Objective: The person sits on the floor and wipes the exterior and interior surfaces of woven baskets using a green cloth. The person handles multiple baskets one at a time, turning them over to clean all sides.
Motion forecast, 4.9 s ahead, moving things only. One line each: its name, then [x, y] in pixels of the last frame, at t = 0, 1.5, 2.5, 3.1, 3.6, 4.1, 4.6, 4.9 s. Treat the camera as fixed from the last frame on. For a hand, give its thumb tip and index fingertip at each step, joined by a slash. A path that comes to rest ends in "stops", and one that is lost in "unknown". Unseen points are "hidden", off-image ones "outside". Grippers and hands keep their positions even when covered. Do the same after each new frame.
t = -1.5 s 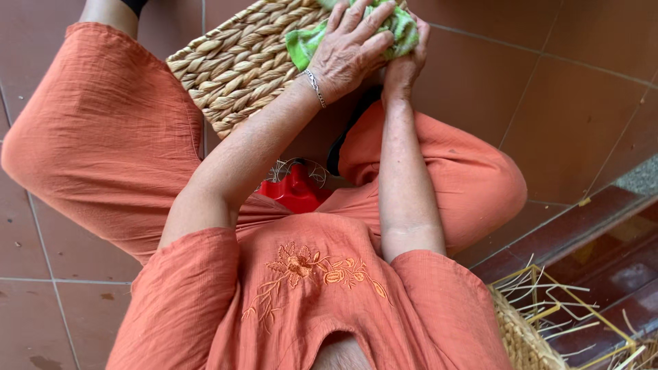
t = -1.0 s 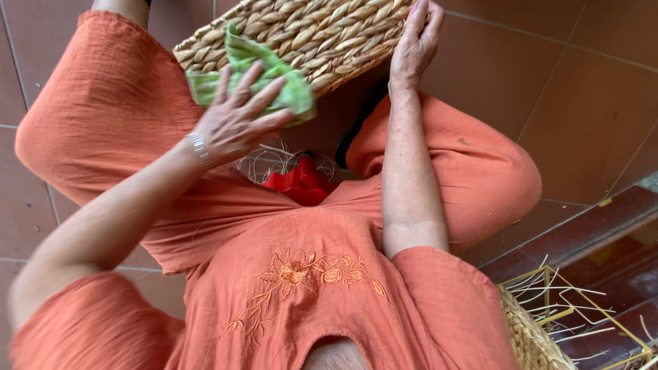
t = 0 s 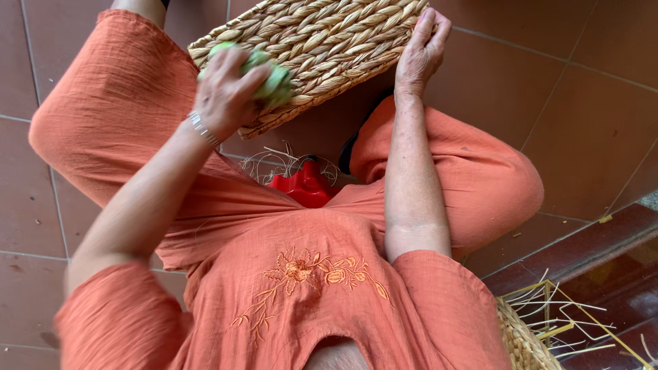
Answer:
rectangular woven basket: [311, 53] [307, 43] [337, 33] [342, 43] [337, 47] [370, 76] [452, 110] [495, 135]
green cloth: [257, 76] outside [253, 86] [280, 54] [451, 24] [438, 65] [574, 132] [402, 179]
left hand: [263, 86]/[272, 66] [358, 43]/outside outside/[260, 31] [266, 18]/[257, 40] [279, 7]/[274, 27] [352, 32]/[341, 26] [401, 39]/[388, 56] [458, 93]/[450, 100]
right hand: outside [397, 11]/outside [266, 88]/[250, 84] [293, 73]/[288, 56] [443, 26]/[461, 10] [395, 109]/[458, 70] [521, 133]/[562, 129] [381, 189]/[387, 189]

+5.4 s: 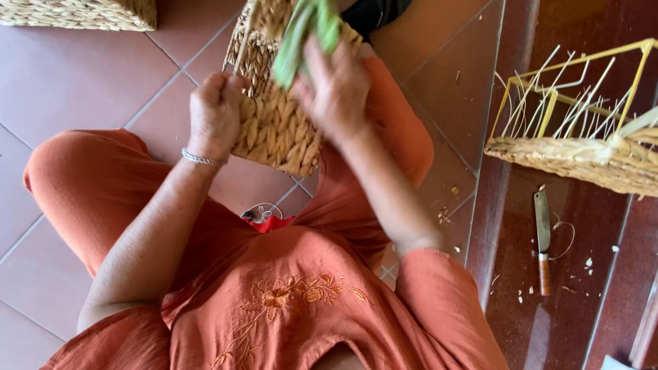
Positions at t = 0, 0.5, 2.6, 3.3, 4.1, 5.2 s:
rectangular woven basket: [283, 90] [288, 89] [281, 94] [277, 85] [294, 80] [296, 91]
green cloth: [306, 33] [326, 18] [323, 66] [317, 22] [270, 95] [356, 22]
left hand: [240, 78]/[247, 83] [273, 95]/[274, 78] [241, 89]/[250, 107] [225, 78]/[238, 92] [230, 75]/[247, 92] [258, 94]/[256, 108]
right hand: [292, 71]/[310, 34] [337, 6]/outside [324, 7]/outside [319, 10]/[326, 1] [263, 109]/[271, 117] [325, 30]/[338, 5]

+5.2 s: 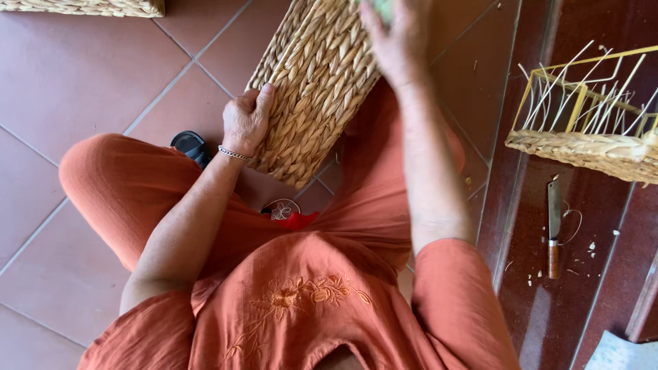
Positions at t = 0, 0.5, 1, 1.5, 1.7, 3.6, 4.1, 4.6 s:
rectangular woven basket: [314, 82] [320, 84] [314, 79] [307, 86] [309, 74] [294, 115] [293, 97] [293, 82]
green cloth: [380, 10] [308, 122] [290, 115] [287, 97] [285, 89] hidden [293, 152] [306, 74]
left hand: [274, 86]/[269, 100] [282, 91]/[287, 97] [256, 87]/[272, 91] [266, 91]/[267, 101] [256, 84]/[259, 92] [248, 125]/[252, 151] [244, 124]/[248, 146] [248, 119]/[251, 138]
right hand: [346, 18]/outside [307, 117]/[308, 108] [277, 123]/[277, 106] unknown

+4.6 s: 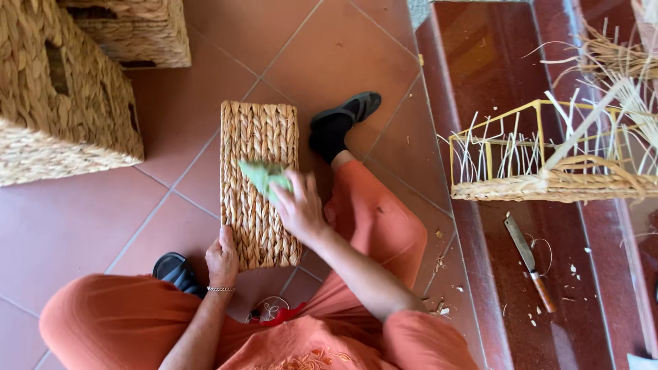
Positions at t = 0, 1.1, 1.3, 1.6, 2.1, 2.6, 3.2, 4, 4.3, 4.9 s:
rectangular woven basket: [260, 185] [259, 185] [262, 181] [271, 173] [266, 193] [261, 185] [242, 201] [219, 211] [218, 208] [221, 216]
green cloth: [267, 179] [256, 159] [258, 131] [273, 240] [259, 159] [307, 241] [285, 202] [295, 179] [232, 212] [275, 162]
left hand: [225, 225]/[231, 240] [229, 223]/[235, 234] [231, 222]/[238, 236] [234, 223]/[248, 241] [235, 219]/[243, 236] [219, 214]/[238, 223] [161, 213]/[180, 189] [155, 249]/[178, 243] [147, 259]/[166, 247] [150, 262]/[159, 256]
right hand: [267, 206]/[269, 192] [264, 158]/[260, 149] [254, 135]/[253, 125] [263, 260]/[260, 256] [259, 174]/[257, 164] [323, 235]/[320, 226] [267, 236]/[289, 200] [298, 180]/[301, 172] [227, 234]/[233, 222] [280, 163]/[276, 149]

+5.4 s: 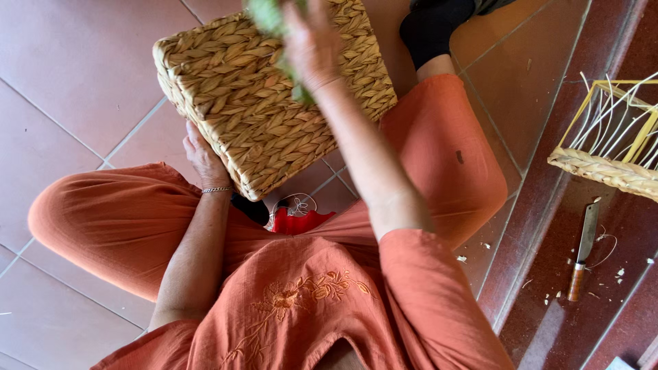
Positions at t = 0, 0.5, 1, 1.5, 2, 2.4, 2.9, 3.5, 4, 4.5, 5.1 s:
rectangular woven basket: [272, 92] [283, 83] [282, 75] [305, 60] [349, 68] [373, 81] [380, 64] [374, 74] [377, 72] [377, 46] [362, 62]
green cloth: [276, 26] [264, 115] [386, 66] [397, 69] [452, 90] [367, 55] [367, 150] [394, 66] outside [344, 145] [346, 123]
left hand: [194, 127]/[191, 116] [196, 110]/[208, 116] [202, 95]/[219, 96] [254, 98]/[248, 66] [274, 63]/[298, 77] [328, 99]/[337, 94] [318, 72]/[336, 68] [317, 71]/[334, 60] [328, 78]/[343, 64] [312, 65]/[329, 52] [304, 62]/[319, 51]
right hand: [288, 6]/outside [254, 145]/[262, 123] [388, 62]/[396, 55] [402, 70]/[407, 59] [421, 131]/[442, 100] [388, 66]/[384, 54] [325, 169]/[347, 166] [356, 80]/[380, 74] outside [309, 166]/[331, 158] [309, 144]/[333, 135]

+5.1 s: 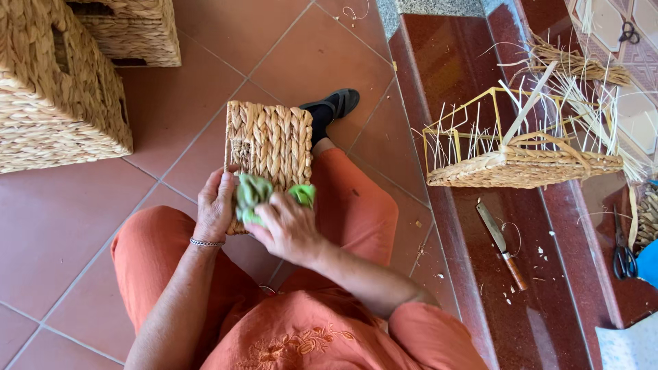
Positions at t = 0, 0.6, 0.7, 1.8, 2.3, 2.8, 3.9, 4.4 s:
rectangular woven basket: [268, 164] [275, 169] [268, 160] [269, 167] [267, 154] [268, 171] [242, 175] [242, 178]
green cloth: [265, 198] [266, 119] [261, 187] [258, 129] [265, 225] [273, 137] [311, 186] [313, 173]
left hand: [227, 174]/[237, 167] [237, 175]/[249, 174] [229, 176]/[240, 173] [236, 178]/[244, 173] [222, 170]/[240, 174] [244, 194]/[250, 195] [281, 205]/[280, 197] [153, 191]/[153, 196]
right hand: [242, 221]/[258, 209] [258, 120]/[274, 117] [242, 211]/[256, 190] [255, 108]/[270, 106] [249, 255]/[255, 236] [277, 117]/[284, 111] [298, 189]/[305, 173] [310, 186]/[312, 168]

